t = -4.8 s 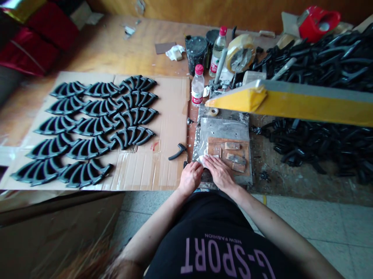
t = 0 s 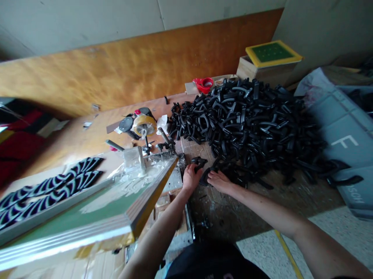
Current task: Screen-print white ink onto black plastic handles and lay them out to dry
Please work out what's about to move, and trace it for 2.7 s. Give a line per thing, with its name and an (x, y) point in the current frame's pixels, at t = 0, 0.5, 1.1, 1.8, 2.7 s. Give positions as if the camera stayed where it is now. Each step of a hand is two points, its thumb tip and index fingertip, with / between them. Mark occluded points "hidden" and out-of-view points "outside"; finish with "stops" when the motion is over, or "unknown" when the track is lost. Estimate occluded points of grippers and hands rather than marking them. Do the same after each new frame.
yellow-edged printing screen: (96, 206) (96, 206) (96, 206) (149, 221) (151, 219)
small ink squeegee: (133, 161) (133, 161) (133, 161) (143, 190) (144, 227)
black plastic handle: (199, 163) (196, 172) hidden hidden hidden
black plastic handle: (207, 174) (208, 189) (160, 211) hidden hidden
left hand: (200, 169)/(199, 166) (164, 207)/(168, 204) (98, 233)/(106, 226) (120, 238)/(123, 219) (122, 235)/(127, 220)
right hand: (213, 183)/(207, 181) (205, 195)/(201, 187) (163, 213)/(168, 211) (147, 196)/(143, 183) (148, 227)/(146, 227)

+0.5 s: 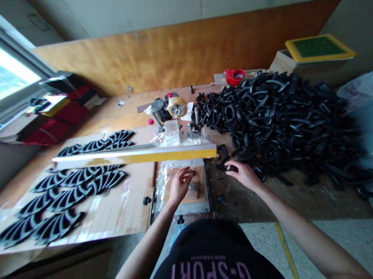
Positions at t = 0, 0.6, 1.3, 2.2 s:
yellow-edged printing screen: (154, 150) (154, 150) (176, 184) (177, 183)
small ink squeegee: (172, 132) (172, 132) (175, 158) (175, 185)
black plastic handle: (231, 168) (184, 179) hidden hidden
left hand: (191, 174)/(193, 174) (142, 180)/(145, 178) (154, 191)/(154, 180) (154, 189)/(156, 181)
right hand: (228, 172)/(225, 166) (187, 181)/(191, 181) (177, 163)/(175, 152) (177, 187)/(174, 187)

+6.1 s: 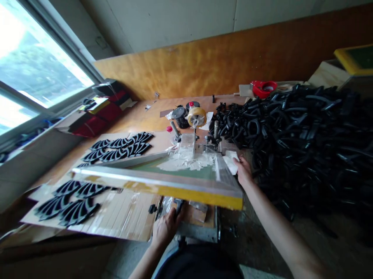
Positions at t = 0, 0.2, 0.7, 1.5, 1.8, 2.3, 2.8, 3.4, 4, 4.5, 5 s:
white wiping cloth: (231, 161) (213, 183) (165, 212) (175, 219) (184, 223) (172, 212) (209, 203) (245, 213) (238, 207) (253, 219) (251, 230)
black plastic handle: hidden (175, 212) (171, 221) (172, 215) (174, 215) (172, 224) (184, 222) (217, 222) (216, 239) (240, 247) hidden
right hand: (233, 158)/(233, 157) (214, 181)/(214, 178) (172, 216)/(163, 210) (182, 225)/(175, 218) (186, 216)/(181, 215) (171, 206)/(173, 205) (208, 199)/(212, 193) (239, 221)/(250, 201) (233, 207)/(239, 195) (248, 225)/(252, 213) (253, 223)/(257, 213)

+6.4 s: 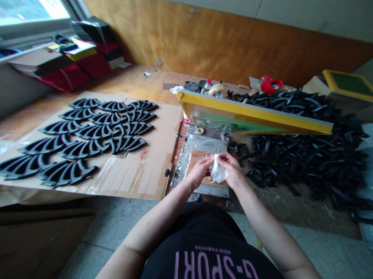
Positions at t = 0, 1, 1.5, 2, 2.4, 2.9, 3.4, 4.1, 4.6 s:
white wiping cloth: (218, 170) (215, 153) (215, 160) (215, 167) (217, 147) (213, 141) stops
yellow-edged printing screen: (245, 118) (237, 129) (218, 156) (232, 137) (234, 116) stops
left hand: (216, 158)/(217, 164) (168, 110)/(188, 115) (164, 163)/(179, 163) (166, 130)/(183, 129) (173, 105)/(190, 101) (174, 104)/(190, 100) (172, 105)/(190, 100) (174, 105)/(189, 101) (173, 103)/(190, 104)
right hand: (217, 158)/(219, 158) (217, 142)/(219, 141) unknown

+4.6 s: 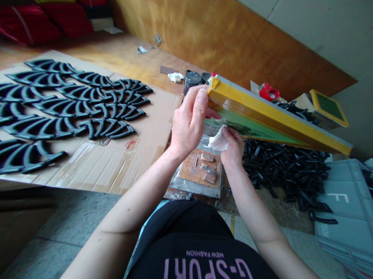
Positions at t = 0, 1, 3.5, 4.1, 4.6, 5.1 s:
yellow-edged printing screen: (266, 119) (266, 118) (282, 125) (253, 142) (207, 163) (206, 162)
small ink squeegee: (225, 117) (225, 117) (225, 117) (225, 117) (213, 140) (213, 159)
left hand: (201, 91)/(213, 96) (197, 93)/(211, 91) (206, 85)/(210, 101) (192, 111)/(196, 122) (180, 168)/(173, 159) (178, 169)/(173, 160)
right hand: (225, 129)/(225, 130) (224, 129)/(225, 130) (259, 157)/(254, 152) (218, 165)/(213, 159) (210, 145)/(208, 140) (212, 165)/(209, 167)

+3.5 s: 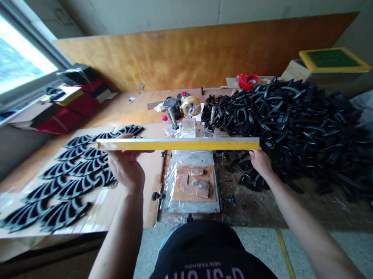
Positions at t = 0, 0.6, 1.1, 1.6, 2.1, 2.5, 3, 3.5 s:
yellow-edged printing screen: (184, 143) (179, 162) (190, 179) (191, 179) (185, 182) (187, 140) (192, 137) (192, 137)
small ink squeegee: (189, 128) (189, 128) (187, 156) (189, 176) (189, 147) hidden hidden hidden
left hand: (100, 145)/(134, 141) (118, 157)/(137, 158) (166, 193)/(164, 184) (165, 194)/(165, 185) (149, 189)/(158, 182) (120, 142)/(140, 142) (166, 178)/(175, 180) (184, 192)/(190, 196)
right hand: (250, 153)/(245, 149) (204, 178)/(198, 173) (188, 162)/(185, 157) (193, 181)/(192, 184) (186, 152)/(185, 139) (213, 157)/(215, 159) (197, 180)/(203, 178) (198, 179)/(203, 179)

